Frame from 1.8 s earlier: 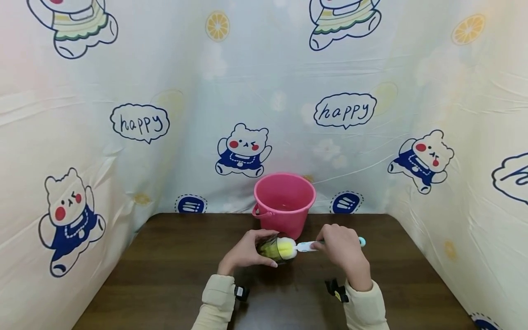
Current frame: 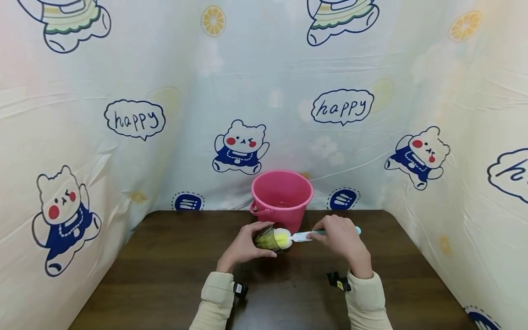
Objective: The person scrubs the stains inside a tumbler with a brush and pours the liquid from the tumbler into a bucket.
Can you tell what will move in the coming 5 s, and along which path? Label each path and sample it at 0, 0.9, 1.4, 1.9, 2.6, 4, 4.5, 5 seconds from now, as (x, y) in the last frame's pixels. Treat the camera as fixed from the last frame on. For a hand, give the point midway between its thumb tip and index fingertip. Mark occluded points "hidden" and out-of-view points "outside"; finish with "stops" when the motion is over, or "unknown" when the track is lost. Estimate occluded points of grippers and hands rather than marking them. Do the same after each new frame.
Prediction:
yellow and white sponge brush with teal handle: (306, 237) (308, 238) (309, 240) (310, 245) (313, 247) (311, 247) (313, 238) (312, 238)
left hand: (268, 239) (270, 241) (270, 243) (273, 245) (275, 248) (273, 246) (267, 238) (265, 237)
right hand: (302, 239) (304, 243) (305, 244) (307, 249) (309, 252) (307, 251) (307, 242) (309, 241)

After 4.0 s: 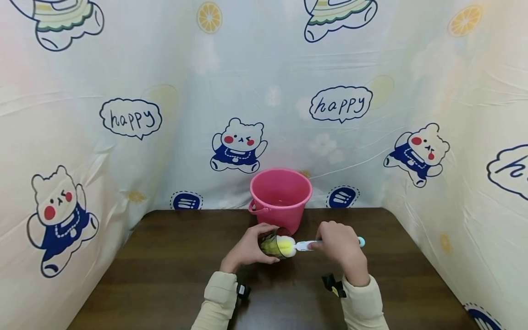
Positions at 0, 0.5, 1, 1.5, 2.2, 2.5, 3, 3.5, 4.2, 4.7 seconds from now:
smoky glass tumbler: (271, 245) (265, 237) (264, 237) (266, 238) (273, 247) (274, 245) (270, 245) stops
left hand: (272, 244) (265, 237) (264, 236) (267, 238) (274, 248) (275, 248) (271, 245) stops

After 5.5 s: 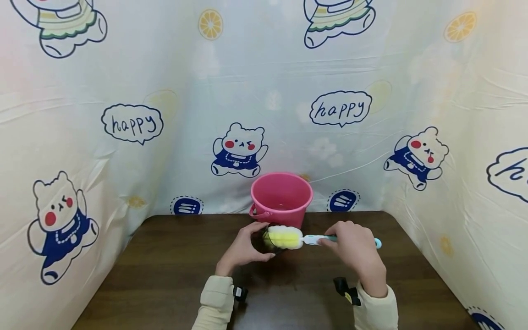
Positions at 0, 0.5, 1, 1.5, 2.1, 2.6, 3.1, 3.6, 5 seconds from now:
yellow and white sponge brush with teal handle: (321, 240) (321, 241) (322, 234) (321, 238) (321, 243) (318, 245) (321, 239) (324, 236) (346, 230)
right hand: (313, 243) (315, 245) (319, 236) (317, 244) (317, 253) (315, 255) (321, 249) (322, 244) (342, 236)

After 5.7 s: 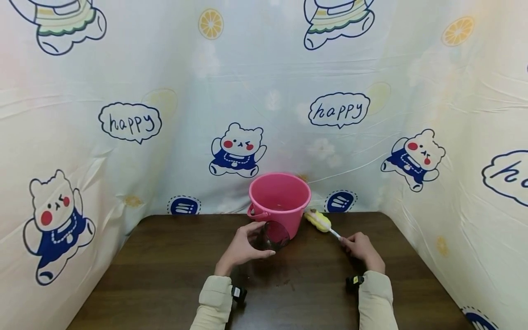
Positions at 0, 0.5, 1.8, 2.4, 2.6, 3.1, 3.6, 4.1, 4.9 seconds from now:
smoky glass tumbler: (270, 237) (269, 237) (268, 237) (265, 235) (264, 232) (254, 209) (254, 192) (257, 185) (259, 180)
left hand: (263, 236) (263, 236) (262, 237) (260, 235) (258, 231) (249, 209) (248, 190) (252, 184) (254, 180)
right hand: (335, 246) (332, 247) (331, 252) (330, 250) (326, 231) (291, 209) (288, 214) stops

